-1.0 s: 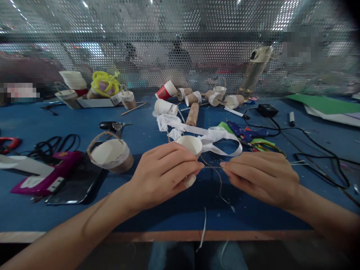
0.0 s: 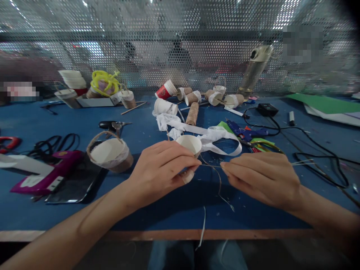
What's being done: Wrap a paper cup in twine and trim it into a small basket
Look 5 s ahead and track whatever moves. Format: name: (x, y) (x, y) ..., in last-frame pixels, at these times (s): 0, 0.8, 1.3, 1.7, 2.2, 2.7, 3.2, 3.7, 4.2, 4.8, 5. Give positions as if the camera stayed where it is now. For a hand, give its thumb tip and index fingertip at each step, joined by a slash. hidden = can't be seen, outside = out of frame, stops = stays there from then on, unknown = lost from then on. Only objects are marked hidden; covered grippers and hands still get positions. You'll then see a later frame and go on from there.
thin silver wire strands: (218, 167) (219, 167) (223, 159) (220, 161) (213, 161) (209, 167) (212, 171) stops
left hand: (194, 164)/(199, 165) (192, 163)/(199, 166) (187, 156)/(193, 158) (185, 160)/(189, 160) (182, 159)/(190, 159) (184, 166)/(191, 167) (194, 174)/(195, 173) (193, 171)/(197, 171) (192, 170)/(195, 171) (189, 168)/(191, 169) (189, 171)/(192, 169)
right hand: (228, 172)/(225, 170) (230, 174)/(226, 171) (231, 162)/(232, 164) (227, 165)/(227, 162) (224, 163)/(221, 163) (221, 169)/(218, 168) (222, 173)/(219, 172) (221, 173)/(219, 170) (222, 174)/(218, 170) stops

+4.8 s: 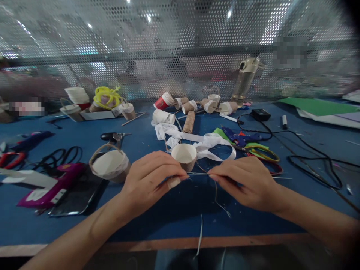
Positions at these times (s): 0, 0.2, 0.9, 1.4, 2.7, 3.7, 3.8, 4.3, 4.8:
thin silver wire strands: (205, 174) (205, 176) (203, 177) (203, 181) (206, 191) (207, 195) stops
left hand: (184, 177)/(186, 178) (184, 179)/(186, 177) (185, 178)/(186, 179) (188, 186)/(191, 184) (185, 196)/(194, 194) (188, 202)/(198, 199) (189, 205)/(200, 201) (196, 208)/(198, 202) (190, 190)/(192, 198)
right hand: (215, 177)/(211, 177) (215, 178)/(211, 179) (214, 180)/(207, 180) (212, 182)/(209, 185) (214, 191)/(212, 194) (216, 195)/(215, 199) (215, 194)/(216, 199) (215, 194)/(216, 202) (220, 197)/(219, 205)

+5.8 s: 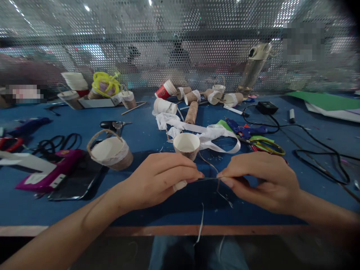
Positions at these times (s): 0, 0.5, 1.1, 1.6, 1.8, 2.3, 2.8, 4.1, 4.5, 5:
thin silver wire strands: (214, 178) (214, 175) (202, 167) (205, 167) (205, 164) (207, 159) (205, 162) (205, 173) (206, 169) (203, 173)
left hand: (192, 181)/(199, 178) (192, 181)/(197, 176) (184, 172)/(194, 168) (186, 171)/(196, 169) (188, 168)/(196, 169) (196, 169)/(202, 161) (190, 169)/(196, 165) (192, 172)/(194, 170) (188, 177)/(195, 170) (187, 175)/(192, 173)
right hand: (225, 178)/(225, 187) (222, 175)/(222, 183) (212, 167)/(207, 171) (214, 168)/(213, 176) (215, 166)/(212, 173) (215, 161)/(215, 168) (212, 163)/(213, 171) (218, 177)/(210, 178) (217, 171)/(212, 178) (216, 174)/(210, 180)

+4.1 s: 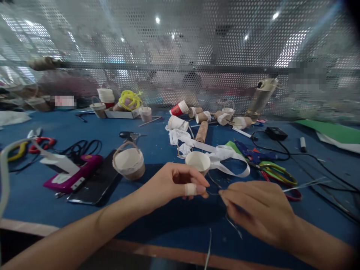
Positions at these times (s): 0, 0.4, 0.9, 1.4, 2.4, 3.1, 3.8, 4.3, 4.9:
left hand: (205, 191)/(206, 190) (201, 196)/(208, 189) (200, 194)/(204, 192) (204, 193)/(205, 192) (203, 194)/(206, 191) (199, 189)/(203, 193) (201, 196)/(203, 190) (198, 202)/(204, 196) (205, 189)/(204, 194)
right hand: (229, 200)/(222, 200) (228, 193)/(224, 200) (227, 197)/(221, 202) (229, 197)/(224, 198) (229, 195)/(223, 197) (229, 199)/(225, 200) (229, 198)/(226, 201) (230, 203)/(227, 208) (236, 201)/(227, 196)

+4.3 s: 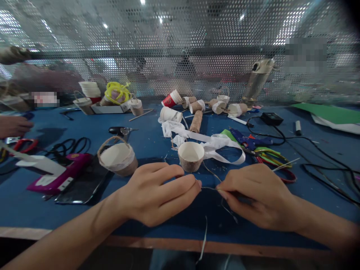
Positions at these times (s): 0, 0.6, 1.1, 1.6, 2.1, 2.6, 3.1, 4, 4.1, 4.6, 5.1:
thin silver wire strands: (213, 188) (215, 182) (209, 184) (211, 201) (213, 196) (213, 167) (211, 163) (224, 166) (221, 169) (214, 110) (163, 147)
left hand: (190, 194)/(197, 187) (198, 180)/(197, 185) (209, 187)/(202, 190) (214, 204)/(208, 203) (205, 200)/(213, 201) (185, 169)/(192, 170) (187, 166)/(194, 162) (199, 170)/(200, 170) (203, 177)/(204, 176) (201, 177)/(201, 183) (189, 165)/(192, 167)
right hand: (225, 192)/(222, 197) (230, 189)/(221, 185) (207, 193)/(210, 188) (210, 216)/(217, 207) (209, 200)/(213, 202) (219, 175)/(217, 178) (224, 168)/(217, 168) (214, 181)/(205, 175) (217, 177)/(208, 176) (218, 182)/(220, 195) (213, 187)/(212, 191)

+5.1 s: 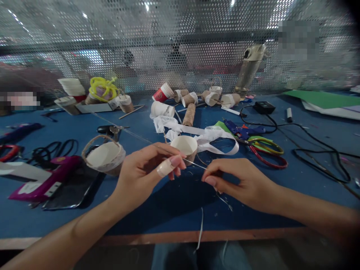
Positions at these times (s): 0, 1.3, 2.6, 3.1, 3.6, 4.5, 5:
thin silver wire strands: (152, 143) (149, 140) (156, 176) (145, 182) (141, 153) (152, 163) (134, 152)
left hand: (179, 159)/(183, 161) (175, 171)/(187, 162) (192, 175)/(195, 178) (181, 208)/(204, 215) (194, 197)/(206, 203) (200, 178)/(206, 184) (193, 181)/(198, 190)
right hand: (206, 180)/(205, 183) (217, 169)/(213, 177) (207, 184)/(203, 186) (211, 211)/(215, 223) (211, 220)/(215, 214) (216, 187)/(218, 197) (206, 188)/(208, 193)

